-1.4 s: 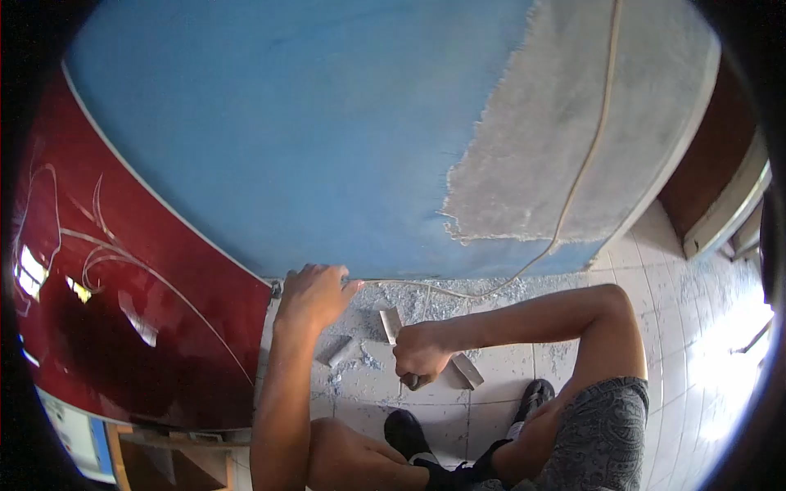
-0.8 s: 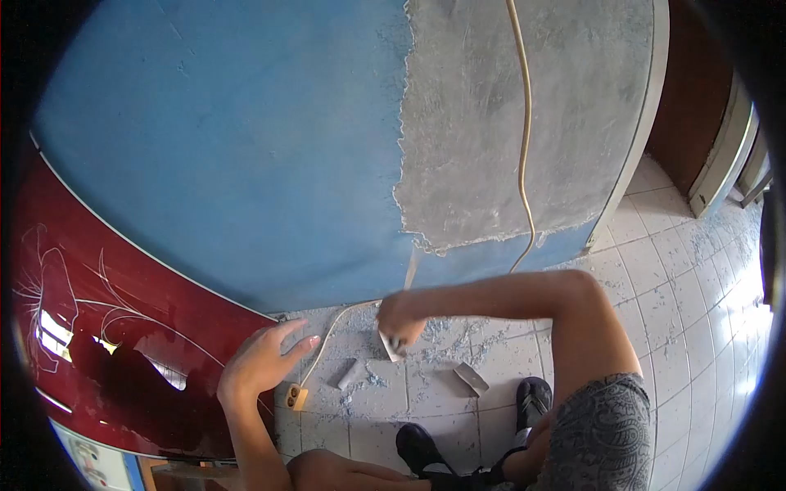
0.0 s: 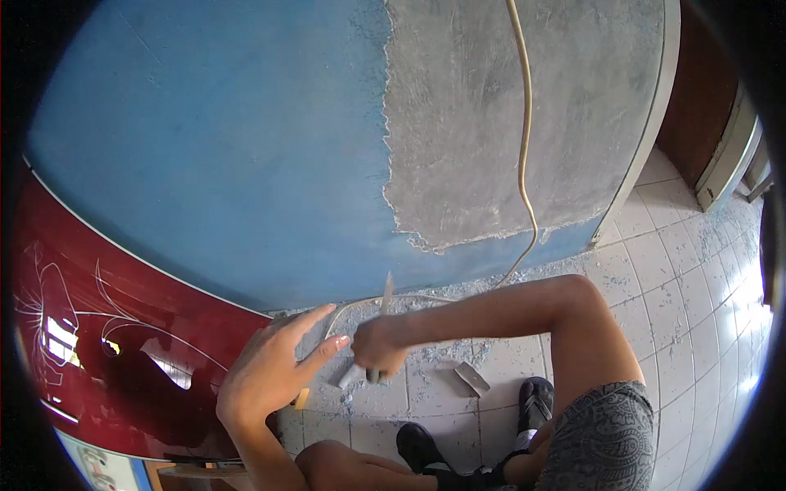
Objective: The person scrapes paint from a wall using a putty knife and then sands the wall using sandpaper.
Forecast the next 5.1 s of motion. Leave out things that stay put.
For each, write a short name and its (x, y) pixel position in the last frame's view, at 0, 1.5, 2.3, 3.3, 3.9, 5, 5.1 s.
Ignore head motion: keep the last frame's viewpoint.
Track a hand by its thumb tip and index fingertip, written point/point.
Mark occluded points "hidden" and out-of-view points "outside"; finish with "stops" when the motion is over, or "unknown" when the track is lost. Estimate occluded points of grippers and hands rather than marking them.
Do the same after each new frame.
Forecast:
putty knife with dark green handle: (383, 319) (397, 283) (384, 296) (410, 276) (413, 270) (395, 264) (393, 284)
left hand: (346, 338)/(322, 309) (350, 341)/(329, 311) (347, 351)/(327, 317) (357, 349)/(334, 317) (356, 352)/(333, 321) (337, 374)/(320, 330) (335, 374)/(318, 330)
right hand: (383, 378)/(379, 357) (389, 340)/(389, 325) (379, 345)/(379, 332) (391, 321)/(397, 310) (391, 323)/(387, 313) (380, 310)/(376, 301) (383, 330)/(380, 320)

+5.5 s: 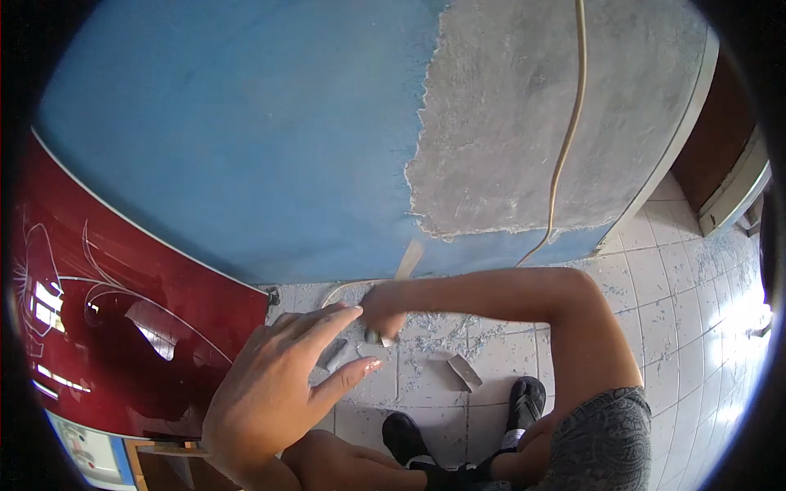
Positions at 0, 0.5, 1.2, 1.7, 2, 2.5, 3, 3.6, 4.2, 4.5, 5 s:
putty knife with dark green handle: (397, 285) (387, 270) (395, 248) (386, 305) (385, 304) (374, 260) (369, 304) (372, 293) (369, 287) (367, 288) (396, 253)
left hand: (371, 364)/(345, 310) (374, 365)/(350, 314) (358, 367)/(335, 314) (363, 370)/(337, 314) (363, 371)/(340, 315) (359, 369)/(338, 312) (355, 378)/(332, 319) (350, 378)/(329, 320) (356, 375)/(332, 319) (353, 377)/(329, 317) (342, 381)/(320, 320)
right hand: (390, 334)/(384, 322) (379, 330)/(372, 318) (373, 297)/(376, 288) (377, 347)/(375, 336) (377, 348)/(374, 334) (364, 322)/(361, 307) (367, 364)/(357, 353) (364, 336)/(361, 325) (360, 334)/(357, 324) (357, 341)/(358, 330) (376, 309)/(377, 296)

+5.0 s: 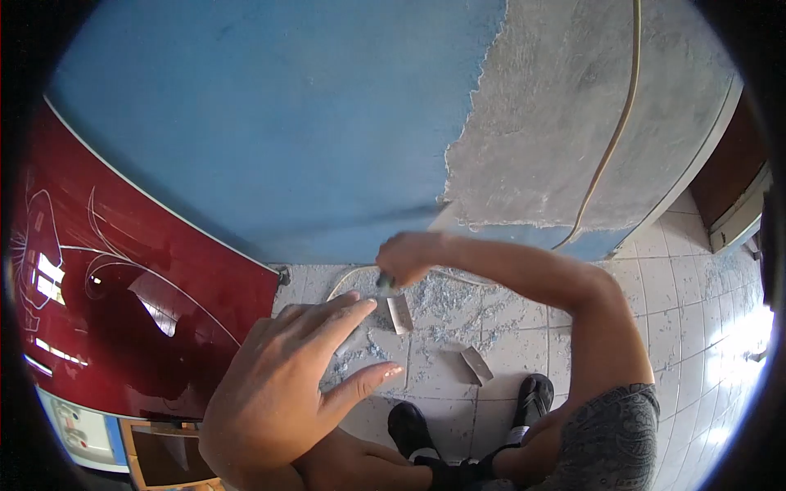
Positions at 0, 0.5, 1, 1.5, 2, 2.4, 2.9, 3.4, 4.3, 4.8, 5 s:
putty knife with dark green handle: (424, 238) (418, 250) (412, 262) (405, 250) (409, 275) (422, 251) (419, 293) (403, 274) (406, 258) (412, 248) (397, 302)
right hand: (400, 295)/(400, 281) (398, 302)/(398, 289) (396, 316)/(395, 301) (383, 310)/(383, 295) (392, 330)/(390, 316) (411, 315)/(404, 302) (412, 345)/(407, 329) (387, 331)/(386, 319) (391, 309)/(390, 294) (398, 322)/(390, 311) (391, 353)/(379, 337)

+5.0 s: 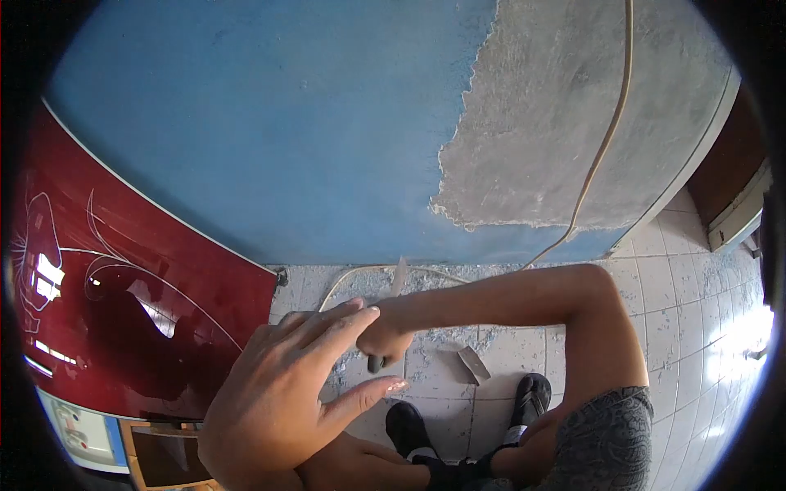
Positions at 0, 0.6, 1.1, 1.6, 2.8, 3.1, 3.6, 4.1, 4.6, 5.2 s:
putty knife with dark green handle: (393, 302) (400, 296) (412, 266) (414, 273) (422, 279) (426, 259) (416, 255) (409, 254) (419, 241) (410, 246)
left hand: (390, 387)/(366, 312) (400, 386)/(363, 312) (387, 382)/(364, 306) (388, 384)/(367, 310) (414, 380)/(391, 305) (424, 382)/(395, 306) (428, 378)/(402, 305) (416, 388)/(388, 310) (415, 389)/(391, 311) (401, 388)/(377, 309)
right hand: (387, 353)/(375, 337) (391, 344)/(387, 331) (407, 316)/(397, 306) (408, 334)/(399, 322) (415, 332)/(409, 320) (406, 311)/(405, 296) (405, 308)/(400, 301) (387, 313)/(386, 298) (396, 294)/(389, 288) (394, 304)/(394, 291)

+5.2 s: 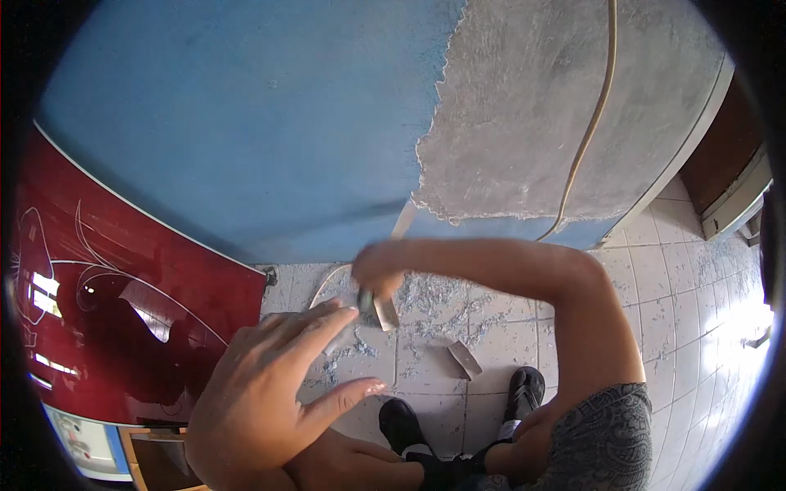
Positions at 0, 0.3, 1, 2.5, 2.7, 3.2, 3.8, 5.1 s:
putty knife with dark green handle: (393, 242) (395, 246) (385, 255) (383, 257) (393, 242) (376, 269) (385, 269) (369, 291)
left hand: (373, 393)/(346, 313) (380, 392)/(353, 311) (371, 393)/(342, 310) (358, 403)/(329, 319) (360, 404)/(331, 321) unknown
right hand: (379, 302)/(378, 288) (380, 314)/(377, 297) (366, 312)/(369, 297) (366, 314)/(368, 301) (370, 310)/(369, 294) (354, 315)/(356, 304) (365, 317)/(366, 305) (364, 315)/(378, 292)

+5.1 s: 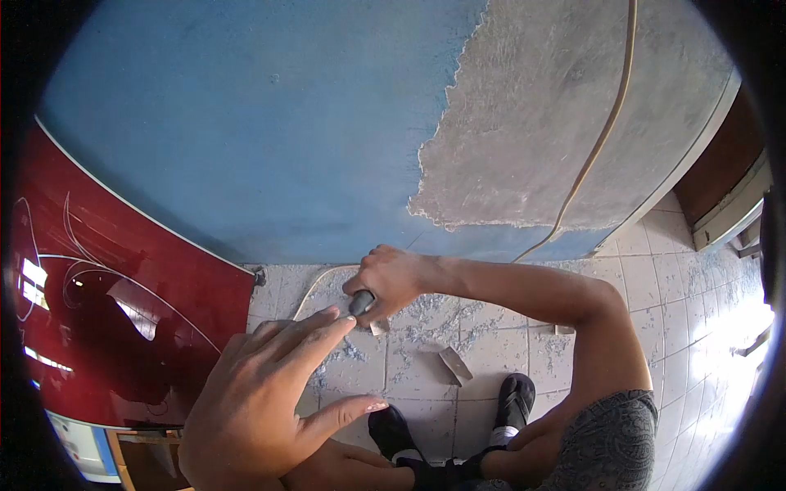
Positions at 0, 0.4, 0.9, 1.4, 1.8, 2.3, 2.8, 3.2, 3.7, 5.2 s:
putty knife with dark green handle: (365, 297) (423, 306) (435, 367) (414, 364) (403, 286) (407, 248) (410, 247) (409, 250) (399, 278) (397, 269)
left hand: (378, 413)/(349, 327) (373, 397)/(339, 317) (378, 399)/(350, 322) (373, 413)/(335, 339) (375, 428)/(343, 357) (378, 427)/(349, 356) (374, 423)/(345, 348) (370, 419)/(347, 342) (362, 426)/(335, 355) (375, 416)/(352, 347)
right hand: (359, 322)/(374, 298) (406, 373)/(405, 344) (436, 386)/(442, 368) (412, 385)/(412, 379) (395, 371)/(400, 336) (387, 327)/(391, 300) (396, 317)/(397, 290) (391, 312)/(397, 287) (391, 341)/(384, 324) (379, 329)/(382, 313)

